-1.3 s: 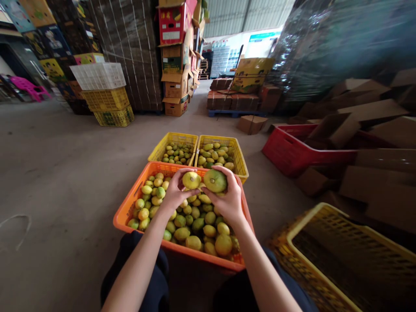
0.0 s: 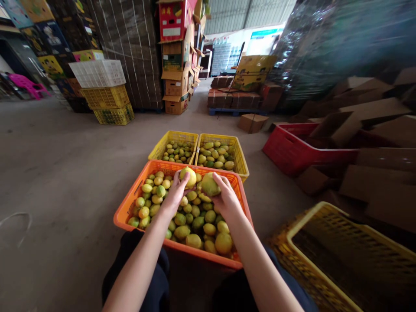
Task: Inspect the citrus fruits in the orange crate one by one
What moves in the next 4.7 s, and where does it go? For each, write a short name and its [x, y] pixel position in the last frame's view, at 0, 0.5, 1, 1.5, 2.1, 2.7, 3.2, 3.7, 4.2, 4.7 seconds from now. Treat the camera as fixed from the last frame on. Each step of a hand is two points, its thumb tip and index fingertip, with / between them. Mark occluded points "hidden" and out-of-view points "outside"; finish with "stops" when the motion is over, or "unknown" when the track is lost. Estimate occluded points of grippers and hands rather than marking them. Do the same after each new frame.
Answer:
small yellow lemon: [188, 178] [190, 175] [191, 175] [186, 183] [184, 182] [184, 181] [183, 179] [181, 184] [180, 184] [181, 175]
large green-yellow lemon: [211, 185] [214, 177] [213, 178] [215, 185] [208, 186] [206, 183] [209, 185] [209, 189] [208, 190] [206, 179]
left hand: [190, 172]/[189, 172] [200, 182]/[188, 168] [195, 176]/[190, 168] [182, 168]/[193, 173] [178, 176]/[180, 173] [178, 175]/[184, 171] [181, 173]/[186, 168] [181, 171]/[183, 173] [181, 172]/[182, 175] [176, 171]/[181, 165]
right hand: [213, 173]/[213, 174] [208, 181]/[215, 166] [211, 177]/[216, 166] [221, 171]/[210, 174] [213, 180]/[210, 175] [212, 178]/[208, 174] [215, 172]/[209, 172] [213, 175]/[208, 176] [211, 175]/[208, 178] [213, 171]/[210, 169]

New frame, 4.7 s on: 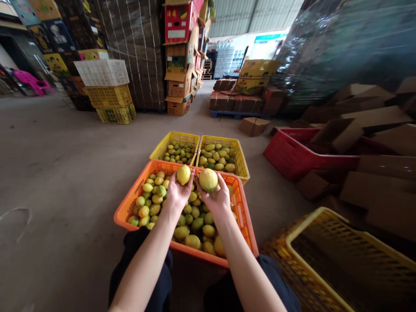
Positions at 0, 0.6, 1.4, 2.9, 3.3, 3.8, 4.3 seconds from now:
small yellow lemon: [183, 175] [184, 176] [186, 177] [179, 180] [179, 182] [179, 181] [182, 174]
left hand: [178, 172]/[183, 166] [178, 170]/[190, 167] [179, 169]/[187, 166] [173, 170]/[179, 172] [174, 174]/[183, 173] [173, 175]/[182, 174] [190, 179]/[179, 168]
right hand: [215, 173]/[212, 170] [216, 170]/[211, 173] [213, 172]/[208, 173] [213, 179]/[210, 176] [212, 182]/[205, 179] [211, 181]/[203, 179] [201, 183]/[219, 169]

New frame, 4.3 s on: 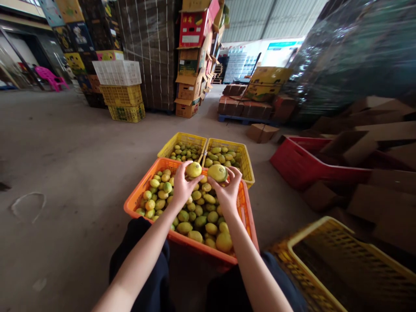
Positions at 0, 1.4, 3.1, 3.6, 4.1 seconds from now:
small yellow lemon: [193, 170] [189, 198] hidden hidden hidden
large green-yellow lemon: [217, 173] hidden [232, 218] stops
large yellow lemon: [224, 242] [224, 242] hidden [229, 189] [255, 190]
left hand: [200, 174]/[190, 164] [190, 194]/[190, 196] [156, 220]/[155, 223] [180, 225]/[178, 222] [196, 216]/[199, 214]

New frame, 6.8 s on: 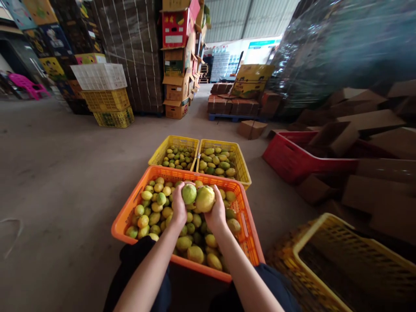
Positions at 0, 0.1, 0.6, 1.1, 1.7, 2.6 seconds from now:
large yellow lemon: [205, 198] [207, 200] [217, 207] [208, 201] [212, 203] [209, 195]
small green lemon: [188, 194] [191, 196] [198, 206] [191, 202] [190, 197] hidden
left hand: [182, 183]/[191, 187] [184, 184]/[193, 189] [190, 192]/[201, 198] [187, 187]/[192, 193] [184, 189]/[188, 192] unknown
right hand: [211, 184]/[206, 187] [213, 185]/[207, 188] [222, 194]/[214, 196] [208, 191]/[207, 190] [215, 194]/[212, 195] [202, 197]/[210, 187]

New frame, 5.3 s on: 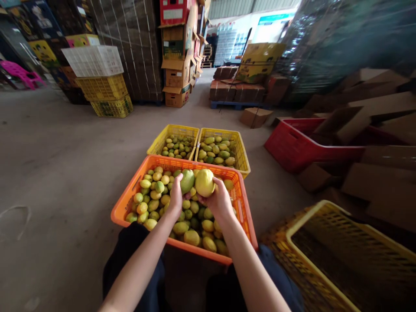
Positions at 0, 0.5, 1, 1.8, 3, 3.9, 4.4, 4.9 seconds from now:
large yellow lemon: [205, 183] [202, 184] [203, 187] [209, 186] [210, 184] [216, 183] stops
small green lemon: hidden [185, 182] [184, 180] [181, 179] [175, 180] [182, 182] stops
right hand: [211, 175]/[203, 180] [201, 176]/[200, 181] [206, 180]/[202, 178] [213, 176]/[206, 176] [212, 178]/[205, 176] [214, 179]/[208, 173] [218, 177]/[212, 175] [221, 172]/[213, 176]

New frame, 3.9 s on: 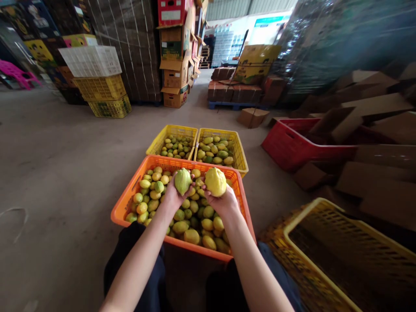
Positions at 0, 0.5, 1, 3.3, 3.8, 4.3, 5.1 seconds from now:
large yellow lemon: [216, 182] [217, 184] [215, 183] [208, 185] [209, 186] [212, 178] [199, 180]
small green lemon: [183, 181] [182, 183] [181, 181] hidden [192, 182] [187, 177] [181, 179]
right hand: [214, 178]/[208, 172] [218, 176]/[211, 175] [221, 171]/[213, 175] [210, 182]/[202, 181] [209, 176]/[205, 178] [206, 185]/[212, 169] [195, 188]/[201, 172]

